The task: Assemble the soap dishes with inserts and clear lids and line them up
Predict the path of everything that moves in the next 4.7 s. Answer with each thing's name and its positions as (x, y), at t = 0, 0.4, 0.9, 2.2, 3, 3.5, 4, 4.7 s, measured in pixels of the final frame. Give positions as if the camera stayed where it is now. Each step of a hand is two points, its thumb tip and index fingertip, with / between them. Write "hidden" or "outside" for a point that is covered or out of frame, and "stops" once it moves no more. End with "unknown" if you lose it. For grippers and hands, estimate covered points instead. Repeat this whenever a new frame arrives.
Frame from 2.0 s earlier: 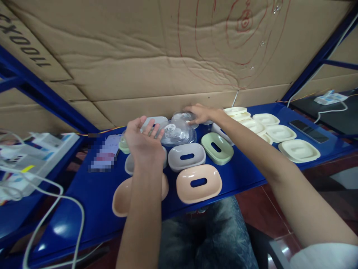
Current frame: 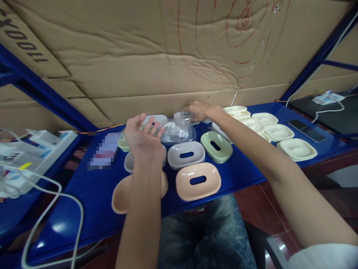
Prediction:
green slotted soap dish: (216, 146) (216, 146) (216, 146) (221, 147) (224, 144) (205, 127) (203, 126) (198, 122)
cream soap dish insert: (251, 125) (251, 125) (251, 125) (251, 125) (251, 125) (247, 126) (252, 124) (232, 124)
left hand: (139, 115)/(145, 115) (140, 115)/(146, 114) (141, 114)/(146, 111) (208, 192)/(208, 179) (224, 139)/(222, 130) (205, 127)/(197, 115) (205, 127)/(195, 114) (197, 125)/(192, 114)
right hand: (191, 123)/(183, 114) (194, 122)/(187, 112) (198, 117)/(193, 104) (232, 163)/(237, 161) (247, 164)/(247, 152) (243, 136)/(242, 130) (248, 134)/(245, 133) (230, 141)/(227, 139)

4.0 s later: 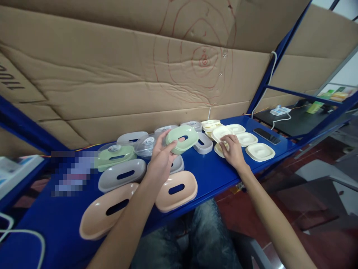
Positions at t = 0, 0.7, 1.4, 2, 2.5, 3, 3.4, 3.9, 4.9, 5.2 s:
green slotted soap dish: (182, 139) (178, 136) (193, 140) (190, 141) (197, 148) (195, 145) (159, 129) (141, 127) stops
cream soap dish insert: (222, 134) (203, 135) (199, 142) (197, 142) (196, 148) (193, 145) (156, 130) (137, 128) stops
clear plastic lid: (145, 146) (145, 146) (145, 146) (145, 146) (145, 146) (145, 146) (145, 146) (153, 144) (156, 143) (157, 143)
left hand: (179, 140)/(171, 129) (172, 138)/(168, 129) (188, 141)/(184, 132) (185, 143)/(179, 137) (189, 146)/(185, 137) (188, 142)/(186, 138) (149, 130)/(145, 125) (117, 129)/(124, 120) (111, 130)/(121, 119) (112, 130)/(123, 120)
right hand: (220, 143)/(218, 142) (204, 150)/(200, 148) (197, 157)/(194, 156) (212, 142)/(213, 132) (214, 137)/(206, 140) (200, 142)/(199, 138) (185, 137)/(187, 136) (152, 155)/(147, 137) (159, 152)/(156, 137) (157, 149)/(156, 136)

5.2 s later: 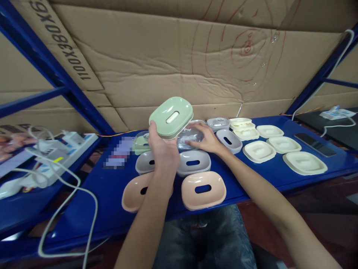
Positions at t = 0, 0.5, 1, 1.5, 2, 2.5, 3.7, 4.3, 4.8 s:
green slotted soap dish: (171, 117) (174, 117) (178, 116) (180, 118) (153, 115) (164, 118) (197, 134) (197, 135) (198, 129)
cream soap dish insert: (172, 119) (175, 118) (179, 117) (181, 119) (155, 116) (165, 118) (197, 134) (196, 134) (198, 129)
clear plastic lid: (190, 135) (197, 127) (198, 124) (201, 123) (195, 129) (191, 132) (196, 127) (196, 129) (199, 124)
left hand: (152, 119)/(161, 109) (154, 117)/(163, 110) (160, 117)/(167, 106) (163, 118)/(169, 109) (128, 122)/(143, 112) (142, 119)/(150, 108) (179, 117)/(192, 120) (186, 122)/(191, 123) (192, 121)/(191, 119)
right hand: (185, 142)/(185, 129) (197, 125)/(197, 117) (199, 122)/(198, 114) (205, 115)/(205, 112) (194, 134)/(194, 118) (192, 141)/(190, 126) (202, 142)/(196, 123) (203, 141)/(196, 123) (208, 118)/(203, 118)

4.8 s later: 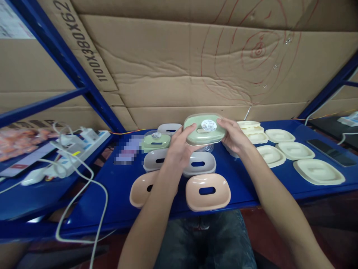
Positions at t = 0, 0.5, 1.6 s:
green slotted soap dish: (205, 131) hidden (229, 118)
clear plastic lid: (206, 126) hidden (230, 114)
left hand: (199, 123)/(198, 121) (180, 115)/(186, 120) (181, 123)/(189, 126)

